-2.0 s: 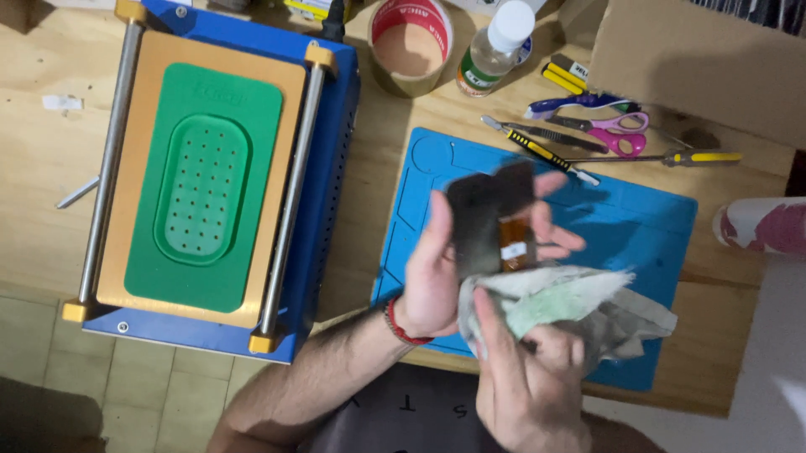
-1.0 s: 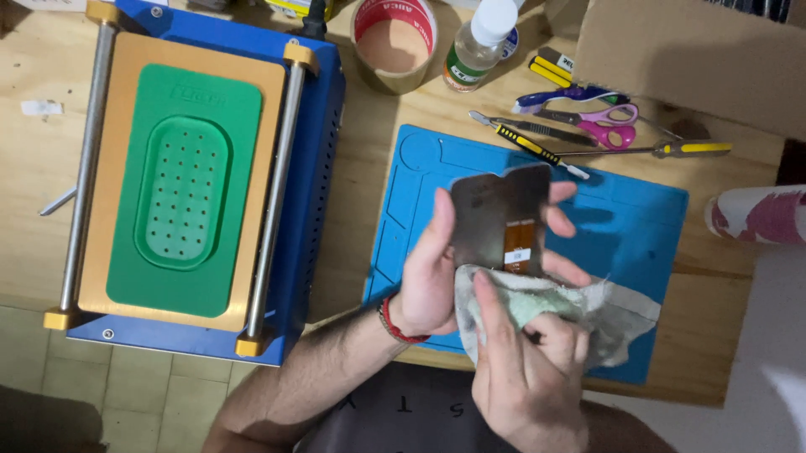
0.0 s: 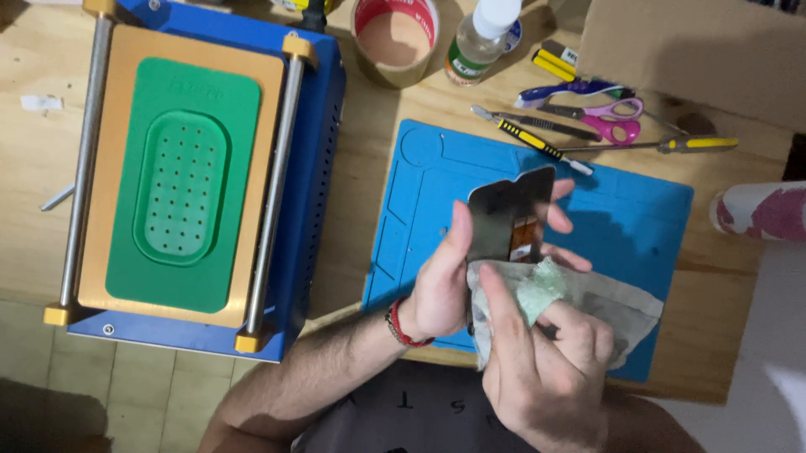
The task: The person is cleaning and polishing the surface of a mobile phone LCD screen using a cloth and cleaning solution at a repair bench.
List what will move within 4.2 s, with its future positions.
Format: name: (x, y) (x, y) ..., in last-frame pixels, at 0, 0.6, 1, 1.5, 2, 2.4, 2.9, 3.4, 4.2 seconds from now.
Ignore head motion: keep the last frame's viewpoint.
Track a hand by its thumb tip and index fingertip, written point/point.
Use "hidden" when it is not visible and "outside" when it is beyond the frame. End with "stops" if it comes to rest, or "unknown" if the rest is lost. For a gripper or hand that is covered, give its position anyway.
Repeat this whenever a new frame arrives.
black phone LCD screen with orange flex cable: (508, 235) (493, 230) (499, 224) (514, 248) (498, 233) (488, 232) (495, 247) (494, 248) (511, 242)
stained white cleaning cloth: (560, 306) (560, 305) (551, 299) (570, 285) (559, 314) (592, 310) (601, 305) stops
spray bottle with pink and white label: (763, 211) (763, 211) (763, 211) (763, 211) (763, 211) (763, 211) outside (703, 376) (674, 437)
left hand: (452, 201)/(561, 182) (440, 206)/(553, 206) (447, 211)/(562, 206) (479, 225)/(575, 215) (446, 195)/(562, 201) (420, 181)/(545, 168) (437, 183)/(550, 181) (453, 187)/(548, 193) (472, 195)/(556, 188)
right hand: (501, 323)/(481, 273) (474, 332)/(497, 274) (467, 335)/(507, 272) (533, 282)/(568, 234) (496, 346)/(491, 310) (648, 287)/(677, 254) outside (728, 349)/(696, 333) (608, 426)/(579, 386)

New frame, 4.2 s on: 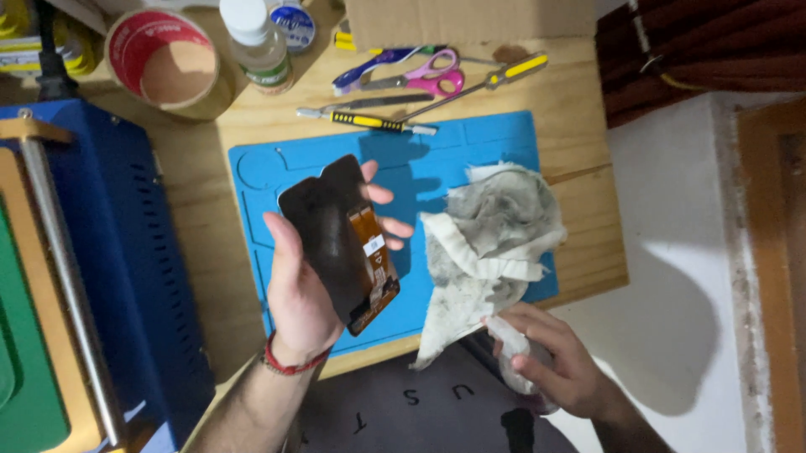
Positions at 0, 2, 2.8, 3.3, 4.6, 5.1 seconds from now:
black phone LCD screen with orange flex cable: (340, 243) (332, 246) (336, 262) (344, 262) (343, 231) (343, 203)
stained white cleaning cloth: (489, 252) (491, 240) (490, 236) (418, 291) (371, 305) (367, 269)
spray bottle with pink and white label: (523, 365) (544, 160) stops
left hand: (268, 217)/(370, 172) (265, 220)/(367, 180) (256, 216)/(380, 182) (269, 227)/(377, 184) (275, 238)/(378, 192) (294, 238)/(373, 217)
right hand: (514, 361)/(487, 334) (444, 354)/(441, 317) (511, 310)/(492, 313) (437, 400)/(461, 376) (330, 293)/(328, 288) (352, 254)/(350, 259)

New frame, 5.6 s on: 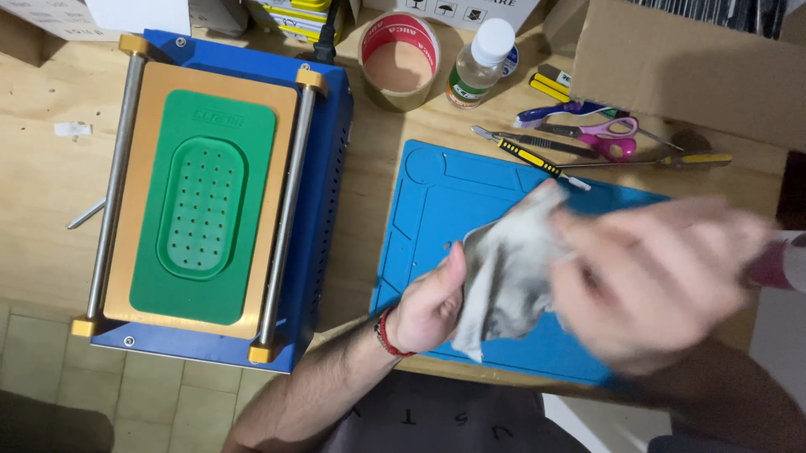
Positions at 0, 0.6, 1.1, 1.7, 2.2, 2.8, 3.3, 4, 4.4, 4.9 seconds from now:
black phone LCD screen with orange flex cable: (485, 233) (489, 258) (488, 262) hidden hidden (550, 203) (545, 227) (547, 197) (518, 236) (519, 225)
stained white cleaning cloth: (514, 271) (527, 272) (532, 269) (513, 273) (500, 262) (506, 272) (482, 288) (507, 273) (479, 310) (452, 289)
left hand: (461, 252)/(516, 255) (472, 257)/(538, 232) (474, 257)/(525, 248) (472, 234)/(536, 218) (467, 237)/(530, 212) (478, 246)/(530, 235) (478, 256)/(523, 254) (462, 229)/(538, 194) (461, 241)/(516, 230) (455, 235)/(512, 245)
right hand: (566, 228)/(543, 236) (547, 219)/(557, 245) (594, 216)/(539, 224) (571, 217)/(537, 216) (528, 248)/(519, 222) (557, 236)/(530, 232) (529, 273)/(513, 258) (564, 251)/(532, 242) (515, 285)/(499, 265) (498, 290)/(488, 267)

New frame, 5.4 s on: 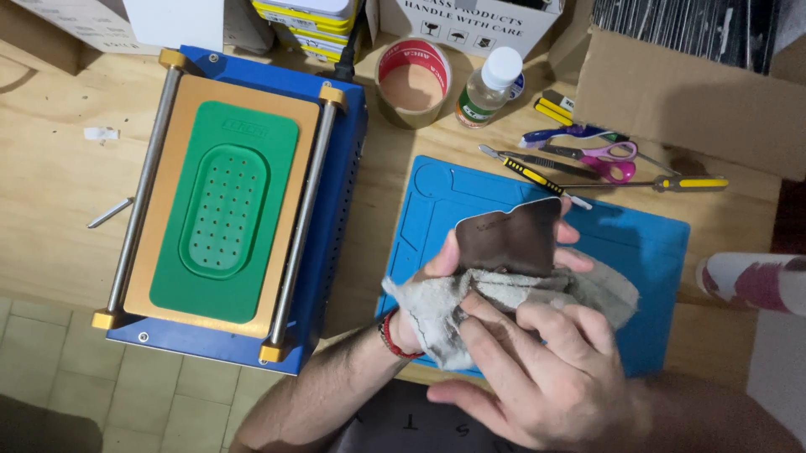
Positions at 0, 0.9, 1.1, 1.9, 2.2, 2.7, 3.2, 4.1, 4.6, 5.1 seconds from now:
black phone LCD screen with orange flex cable: (506, 249) (491, 246) (499, 235) (482, 246) (490, 243) (497, 250) (498, 246) (477, 240) (485, 243) (496, 252)
stained white cleaning cloth: (504, 302) (527, 306) (504, 294) (529, 325) (506, 313) (496, 314) (497, 311) (537, 313) (536, 317) (495, 315)
left hand: (453, 235)/(571, 228) (437, 223)/(541, 190) (456, 236)/(548, 200) (420, 210)/(512, 183) (436, 200)/(533, 181) (439, 207)/(547, 193) (437, 209)/(552, 207) (424, 215)/(504, 230) (426, 216)/(488, 225) (437, 215)/(551, 205)
right hand: (431, 390)/(469, 314) (430, 407)/(477, 293) (436, 402)/(486, 285) outside/(469, 319) (423, 431)/(465, 308) (417, 444)/(467, 310) (425, 441)/(467, 304) (425, 443)/(459, 312) (426, 446)/(457, 316) (421, 445)/(464, 306)

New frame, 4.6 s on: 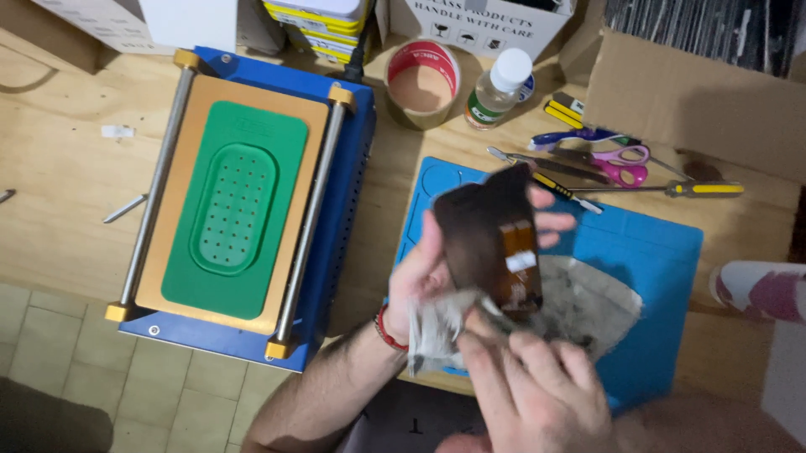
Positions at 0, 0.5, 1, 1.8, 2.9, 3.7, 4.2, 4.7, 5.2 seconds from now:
black phone LCD screen with orange flex cable: (491, 245) (502, 255) (499, 230) (463, 237) (483, 276) (476, 254) (526, 235) (493, 252) (486, 244)
stained white cleaning cloth: (542, 321) (500, 318) (507, 301) (503, 270) (537, 272) (522, 274) (496, 288) (522, 329) (532, 329)
left hand: (432, 217)/(495, 227) (443, 217)/(559, 208) (441, 213)/(554, 202) (446, 242)/(535, 236) (464, 280)/(514, 236) (462, 255)/(561, 227) (446, 236)/(523, 264) (435, 215)/(506, 224) (426, 207)/(490, 219)
right hand: (428, 448)/(462, 318) (423, 446)/(468, 308) (437, 436)/(485, 291) (462, 410)/(511, 260) (497, 427)/(557, 256) (479, 422)/(535, 253) (465, 434)/(508, 269) outside/(464, 316) outside/(459, 319)

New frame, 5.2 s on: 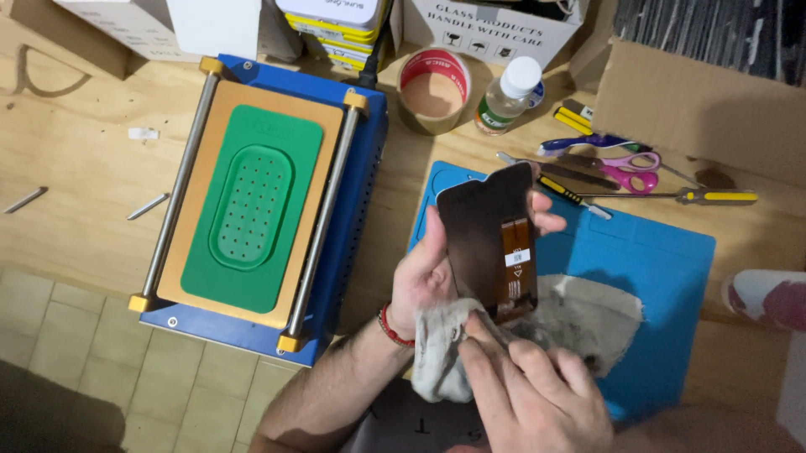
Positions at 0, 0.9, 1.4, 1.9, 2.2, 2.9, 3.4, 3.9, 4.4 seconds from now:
black phone LCD screen with orange flex cable: (491, 247) (507, 252) (498, 255) (490, 249) (489, 252) (489, 264) (494, 265) (493, 255) (482, 229)
stained white cleaning cloth: (535, 330) (519, 319) (538, 330) (567, 376) (608, 394) (639, 400) (694, 383) (575, 321) (511, 296)
left hand: (433, 209)/(495, 222) (451, 225)/(461, 300) (436, 212)/(517, 197) (426, 192)/(525, 173) (425, 197)/(528, 181) (430, 207)/(534, 194) (436, 209)/(539, 196) (439, 214)/(534, 200) (421, 203)/(514, 180)
right hand: (431, 452)/(464, 319) (430, 443)/(470, 302) (473, 360)/(462, 338) outside outside/(644, 431) (708, 437)/(710, 429) (789, 376)/(787, 357) (581, 312)/(586, 312) (471, 316)/(463, 282)

